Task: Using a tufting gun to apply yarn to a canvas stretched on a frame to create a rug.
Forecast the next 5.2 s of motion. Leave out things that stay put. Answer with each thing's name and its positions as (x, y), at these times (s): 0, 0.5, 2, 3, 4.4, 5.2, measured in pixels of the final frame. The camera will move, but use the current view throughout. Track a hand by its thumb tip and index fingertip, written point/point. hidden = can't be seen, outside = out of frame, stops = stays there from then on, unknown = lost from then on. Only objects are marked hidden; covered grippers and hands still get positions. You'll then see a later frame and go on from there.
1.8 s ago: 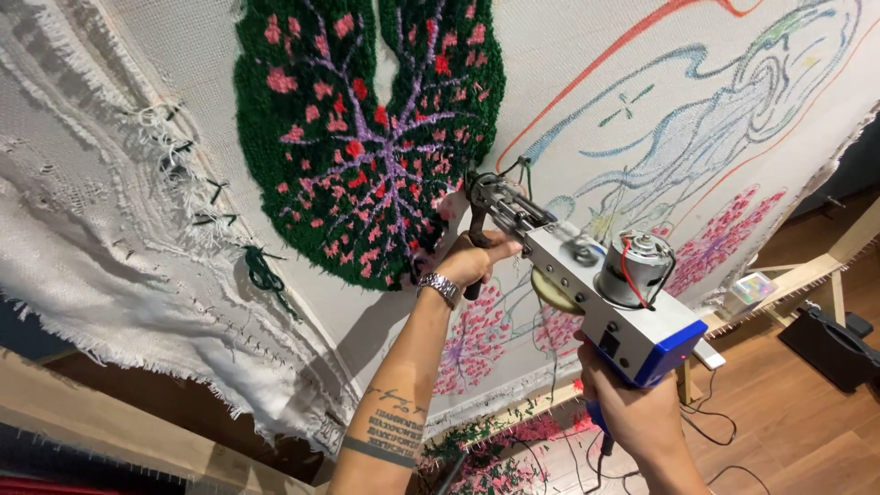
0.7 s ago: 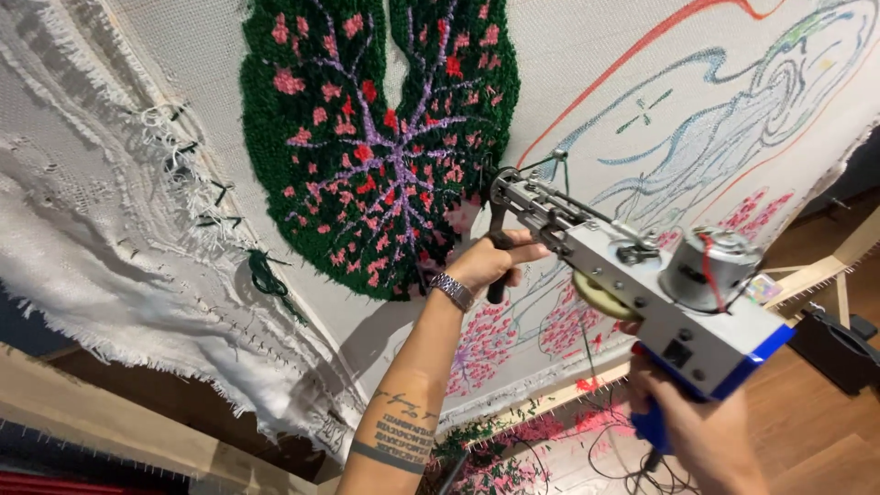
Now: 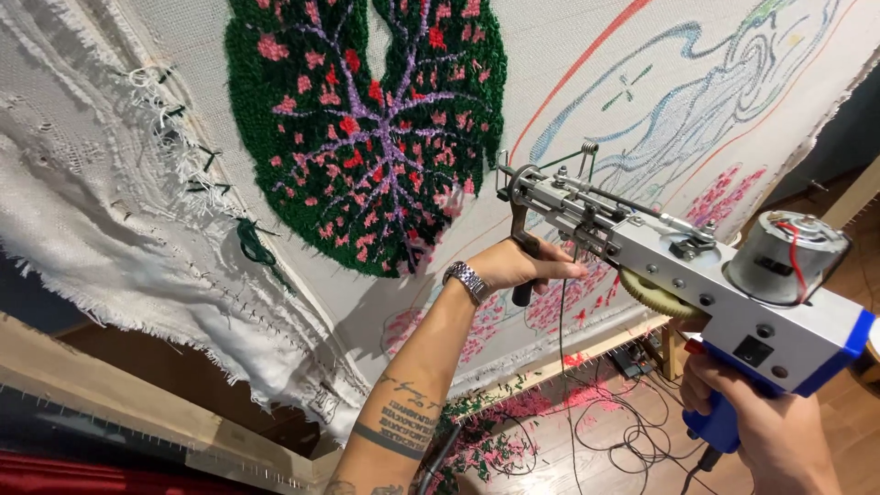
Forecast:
silver and blue tufting gun: (694, 282) (659, 280) (608, 270) (617, 247) (674, 280) (651, 267)
dark green yarn strand: (561, 323) (541, 331) (570, 333) hidden (568, 331) (558, 331)
left hand: (576, 272)/(579, 274) (559, 283)/(549, 288) (530, 234)/(529, 237) (529, 214)/(529, 218) (574, 264)/(580, 269) (564, 265)/(560, 268)
right hand: (700, 367)/(695, 347) (667, 353)/(654, 324) (599, 337)/(597, 323) (606, 318)/(603, 303) (686, 355)/(678, 341) (659, 337)/(646, 315)

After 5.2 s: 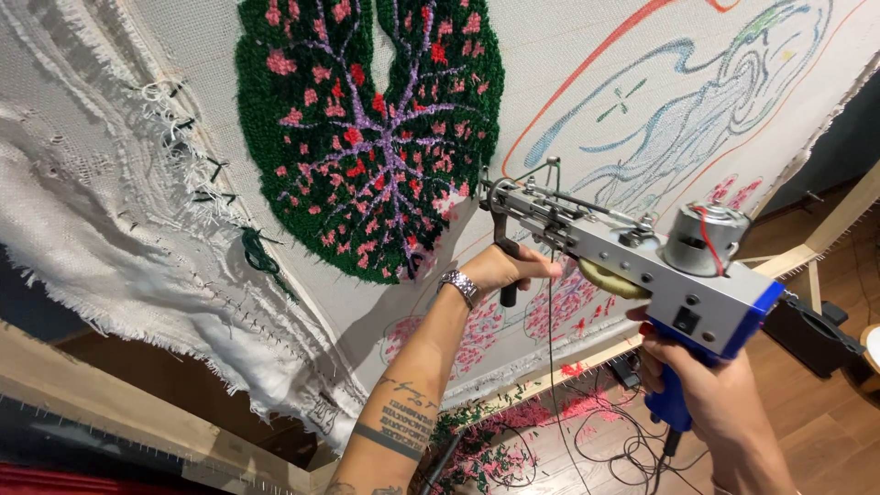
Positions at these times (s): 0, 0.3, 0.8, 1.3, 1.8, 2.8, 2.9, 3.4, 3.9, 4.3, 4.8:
silver and blue tufting gun: (639, 272) (590, 264) (584, 259) (603, 261) (610, 257) (696, 299) (686, 294) (662, 284) (659, 284) (660, 284) (574, 271)
dark green yarn strand: (550, 337) (557, 326) (557, 324) (546, 329) (553, 332) (568, 340) (565, 341) (555, 336) (560, 336) (560, 335) (545, 334)
left hand: (556, 271)/(552, 274) (527, 242)/(525, 245) (517, 234)/(517, 233) (525, 230)/(527, 231) (526, 226)/(524, 230) (581, 284)/(581, 288) (577, 286)/(575, 291) (565, 286)/(558, 292) (565, 283)/(561, 286) (565, 282)/(566, 282) (518, 235)/(510, 241)
right hand: (648, 341)/(636, 319) (599, 331)/(600, 325) (584, 327)/(584, 318) (599, 332)/(597, 325) (601, 335)/(598, 320) (702, 381)/(688, 363) (696, 380)/(685, 363) (668, 366)/(653, 340) (666, 364)/(654, 341) (668, 361)/(656, 344) (585, 337)/(593, 319)

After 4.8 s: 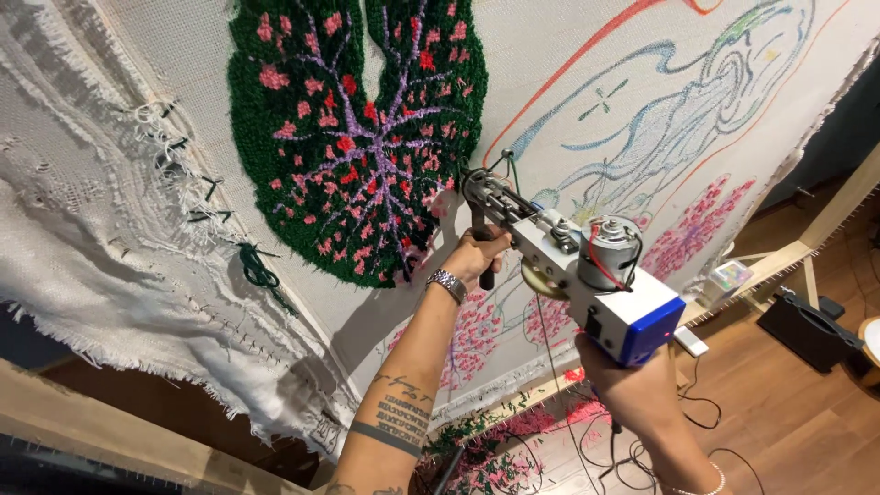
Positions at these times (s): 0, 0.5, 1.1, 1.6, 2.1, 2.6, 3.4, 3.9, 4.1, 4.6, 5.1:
silver and blue tufting gun: (572, 272) (588, 264) (606, 267) (635, 272) (705, 282) (674, 287) (592, 264) (592, 264) (593, 263) (590, 263) (608, 256)
dark green yarn strand: (545, 337) (551, 327) (542, 321) (533, 315) (585, 323) (556, 338) (546, 332) (547, 333) (558, 327) (561, 332) (574, 332)
left hand: (515, 238)/(507, 244) (519, 233)/(509, 236) (525, 231)/(520, 224) (541, 239)/(541, 241) (584, 264)/(593, 263) (568, 283)/(572, 284) (529, 241)/(526, 245) (526, 235)/(522, 239) (526, 235)/(517, 240) (520, 233)/(516, 233) (527, 225)/(527, 221)
right hand: (585, 339)/(593, 320) (590, 335)/(592, 334) (605, 333)/(605, 322) (644, 351)/(638, 321) (714, 368)/(701, 354) (690, 366)/(682, 356) (605, 328)/(603, 308) (604, 326)/(604, 312) (606, 324)/(602, 311) (599, 327)/(597, 313) (614, 323)/(613, 312)

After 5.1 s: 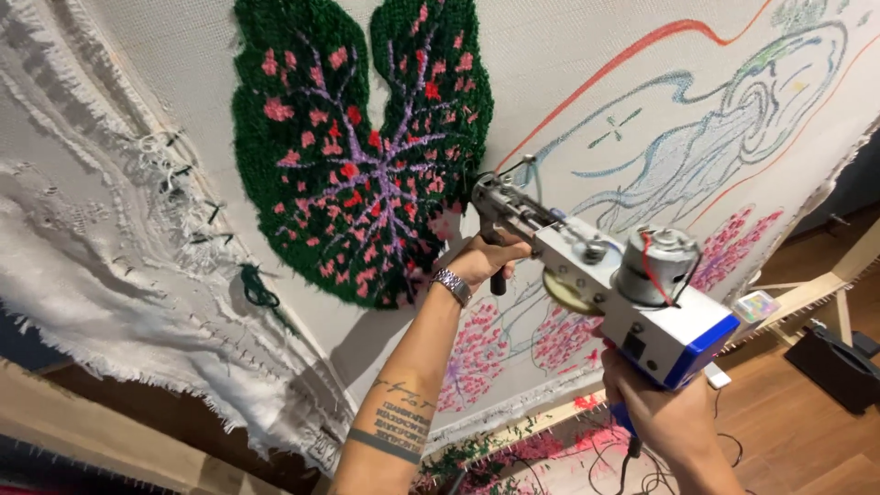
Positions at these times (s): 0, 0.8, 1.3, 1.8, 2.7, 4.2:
silver and blue tufting gun: (605, 285) (723, 318) (682, 316) (650, 304) (594, 299) (731, 328)
dark green yarn strand: (571, 361) (595, 364) (564, 369) (556, 367) (536, 358) (585, 364)
left hand: (527, 250)/(527, 246) (598, 299)/(606, 300) (574, 312)/(575, 313) (559, 303)/(560, 304) (523, 264)/(522, 267) (599, 292)/(592, 306)
right hand: (608, 355)/(607, 343) (737, 409)/(729, 389) (698, 403)/(688, 384) (662, 383)/(647, 354) (592, 370)/(588, 360) (741, 420)/(715, 390)

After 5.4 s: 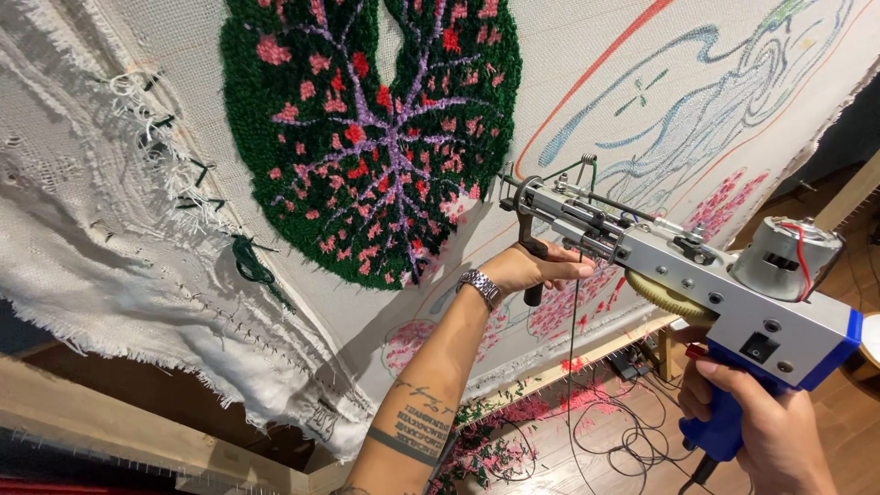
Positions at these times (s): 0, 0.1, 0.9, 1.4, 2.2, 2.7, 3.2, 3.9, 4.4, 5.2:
silver and blue tufting gun: (692, 282) (685, 278) (615, 278) (613, 267) (682, 260) (783, 284) (798, 328) (808, 343) (769, 308) (717, 367)
dark green yarn strand: (573, 330) (573, 329) (556, 326) (574, 319) (607, 307) (658, 328) (641, 345) (664, 354) (651, 352) (625, 410)
left hand: (589, 274)/(589, 269) (586, 267)/(584, 265) (532, 234)/(525, 236) (527, 229)/(522, 235) (556, 239)/(562, 238) (593, 272)/(600, 243) (503, 174)/(489, 113) (507, 187)/(513, 136) (576, 332)/(558, 282) (649, 424)/(661, 418)
right hand: (704, 363)/(696, 359) (695, 361)/(686, 353) (610, 349)/(607, 343) (620, 337)/(620, 314) (699, 338)/(696, 322) (800, 377)/(757, 345) (821, 416)/(786, 378) (828, 434)/(790, 392) (805, 395)/(782, 379) outside

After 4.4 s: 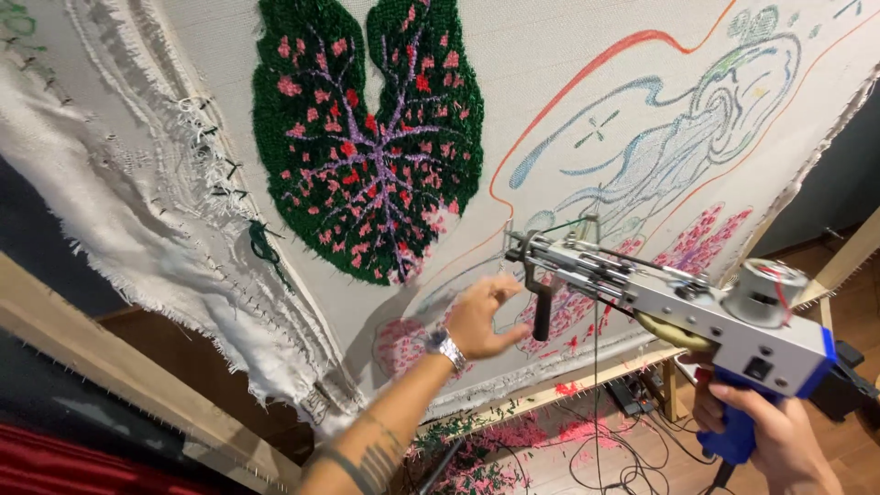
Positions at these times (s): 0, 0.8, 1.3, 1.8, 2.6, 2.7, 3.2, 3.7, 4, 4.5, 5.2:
silver and blue tufting gun: (694, 313) (649, 365) (609, 384) outside (379, 467) (385, 477) (453, 422) (599, 402) (640, 373) (652, 351) (577, 343)
dark green yarn strand: (595, 351) (578, 408) (569, 441) (399, 475) (634, 199) (638, 239) (571, 397) outside outside (544, 462) (484, 416)
left hand: (524, 324)/(514, 283) (581, 408)/(598, 409) (563, 470)/(557, 442) outside outside outside outside/(389, 482) (475, 444)/(488, 443) (523, 416)/(531, 410) (548, 389)/(543, 386) (485, 353)/(483, 360)
right hand: (722, 391)/(708, 379) (877, 429)/(772, 428) (658, 484)/(680, 485) (780, 386)/(778, 382) outside (695, 65)/(681, 69) outside/(565, 424) (641, 457)/(620, 447) (683, 418)/(669, 423) (698, 395)/(673, 396) (624, 384)/(603, 384)

